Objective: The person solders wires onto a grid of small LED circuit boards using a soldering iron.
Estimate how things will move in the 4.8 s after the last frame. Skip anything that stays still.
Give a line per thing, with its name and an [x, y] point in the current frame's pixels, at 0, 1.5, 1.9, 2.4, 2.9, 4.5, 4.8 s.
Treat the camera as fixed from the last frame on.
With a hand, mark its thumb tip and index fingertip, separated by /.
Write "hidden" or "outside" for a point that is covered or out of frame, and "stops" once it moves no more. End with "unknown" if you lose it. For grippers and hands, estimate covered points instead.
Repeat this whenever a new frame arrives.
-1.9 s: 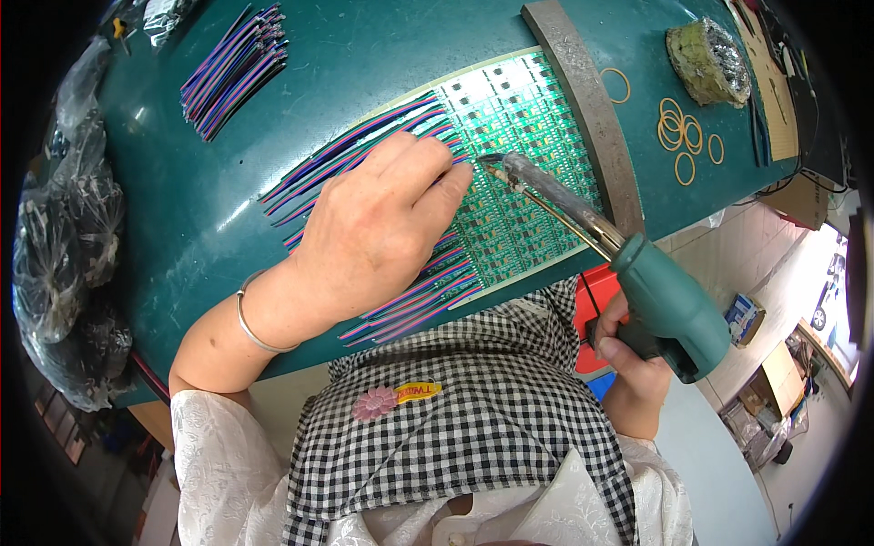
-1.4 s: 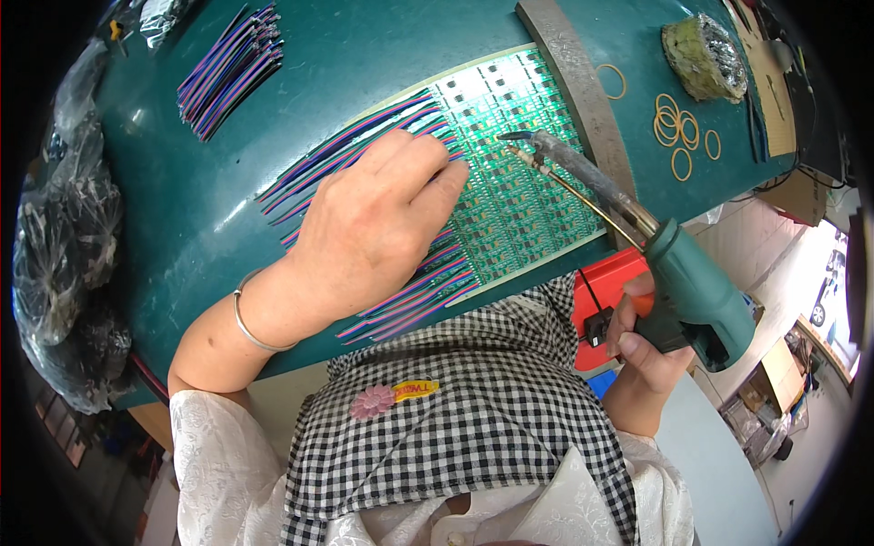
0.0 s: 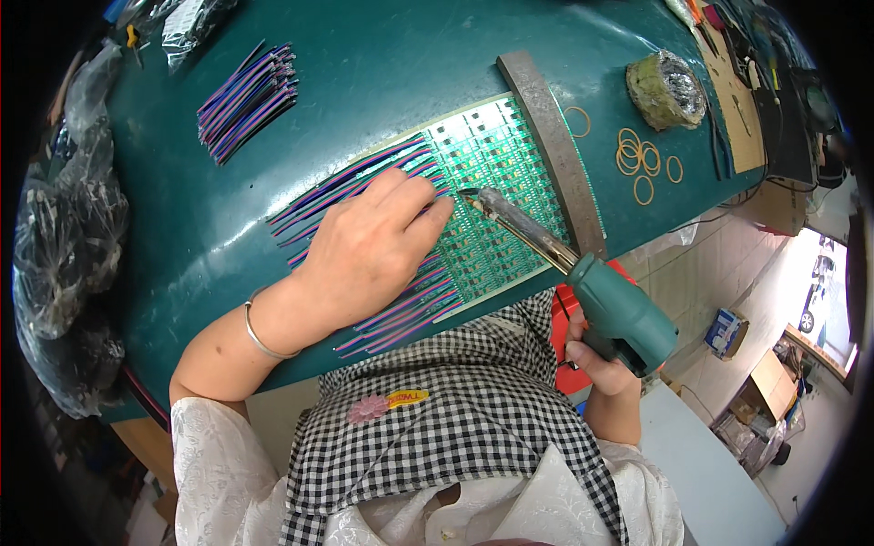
green soldering gun: [598, 284] [620, 275] [603, 276] [614, 282] [611, 283] [625, 273] [705, 248]
right hand: [565, 345]/[574, 329] [579, 352]/[597, 288] [568, 354]/[583, 294] [574, 362]/[592, 303] [571, 356]/[588, 303] [581, 352]/[595, 291] [645, 327]/[664, 263]

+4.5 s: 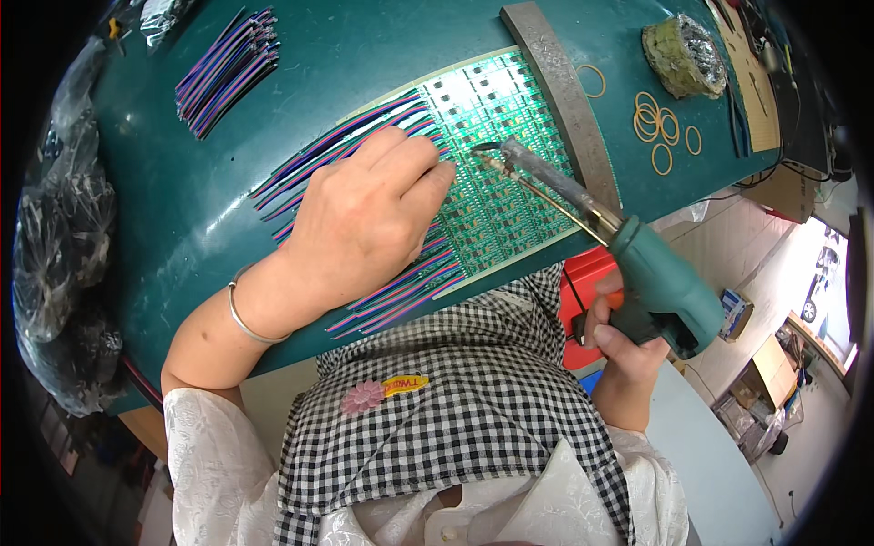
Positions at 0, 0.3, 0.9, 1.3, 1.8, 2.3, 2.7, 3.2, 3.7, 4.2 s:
green soldering gun: [642, 250] [728, 230] [783, 215] [644, 268] [623, 258] [638, 259] [620, 255] [636, 257] [622, 257] [659, 251]
right hand: [593, 333]/[609, 268] [662, 309]/[683, 241] [740, 258]/[743, 210] [599, 343]/[615, 288] [581, 334]/[592, 300] [589, 337]/[608, 280] [583, 335]/[603, 276] [592, 337]/[619, 263] [586, 339]/[604, 275] [602, 341]/[618, 266]

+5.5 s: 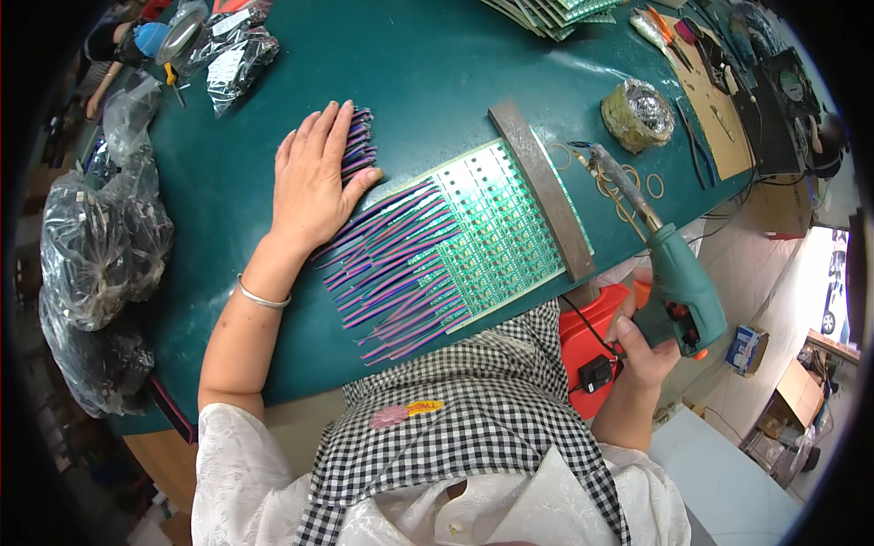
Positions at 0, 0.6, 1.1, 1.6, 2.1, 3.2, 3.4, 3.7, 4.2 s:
green soldering gun: [671, 253] [673, 286] [625, 264] [539, 224] [557, 213] [599, 312] [598, 314] [609, 307] [597, 312]
multicolored ribbon wire: hidden hidden [442, 234] [492, 316] [494, 287] [461, 243] stops
left hand: [366, 167]/[341, 100] [351, 159]/[341, 153] [432, 242]/[451, 222] [476, 317]/[482, 310] [462, 308]/[486, 278] [444, 268]/[465, 249] stops
right hand: [620, 320]/[653, 266] [614, 350]/[653, 300] [586, 339]/[611, 286] [512, 317]/[527, 258] [521, 297]/[545, 252] [572, 377]/[581, 337] [572, 377]/[579, 348] [583, 371]/[591, 329] [573, 373]/[579, 348]

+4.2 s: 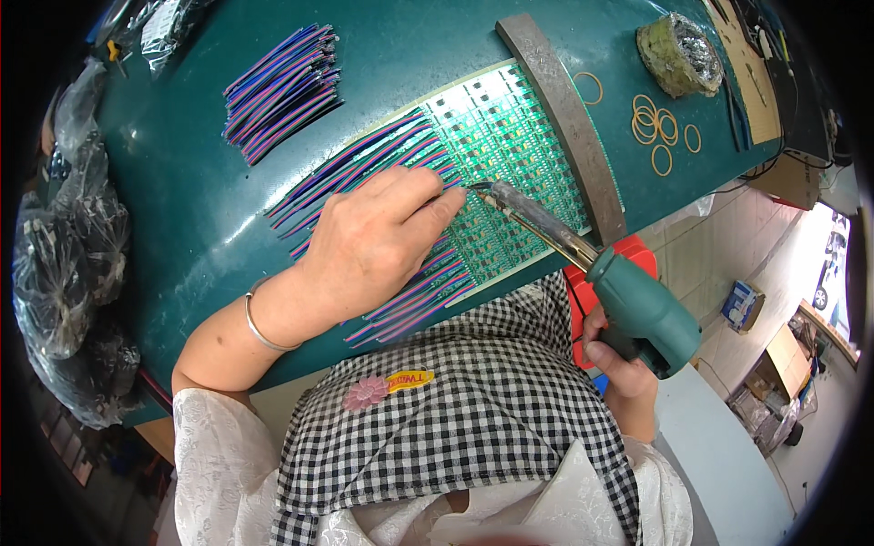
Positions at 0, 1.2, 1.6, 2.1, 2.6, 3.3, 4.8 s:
green soldering gun: [617, 277] [630, 278] [626, 276] [626, 275] [631, 278] [646, 271] [787, 194]
right hand: [585, 347]/[593, 318] [597, 354]/[610, 304] [588, 356]/[596, 305] [591, 352]/[603, 302] [598, 352]/[611, 299] [601, 354]/[614, 301] [762, 230]/[754, 190]

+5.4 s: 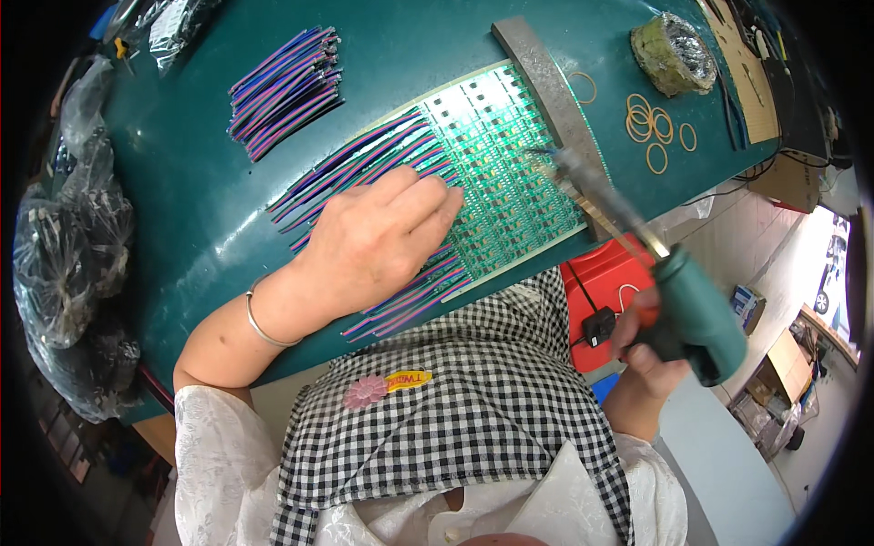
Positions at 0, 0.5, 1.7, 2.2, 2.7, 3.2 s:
green soldering gun: [680, 280] [623, 278] [658, 262] [672, 260] [671, 258] [646, 287]
multicolored ribbon wire: [453, 183] [456, 182] [458, 180] [409, 215] [409, 215] hidden
multicolored ribbon wire: hidden hidden hidden hidden [313, 83] [453, 195]
left hand: [430, 225]/[453, 193] [433, 226]/[459, 192] [430, 225]/[456, 191] [390, 221]/[395, 194] [326, 87]/[319, 81] [436, 217]/[463, 201]
right hand: [635, 347]/[650, 277] [584, 349]/[600, 297] [617, 342]/[624, 271] [628, 342]/[636, 269] [633, 331]/[646, 259] [606, 364]/[620, 291]

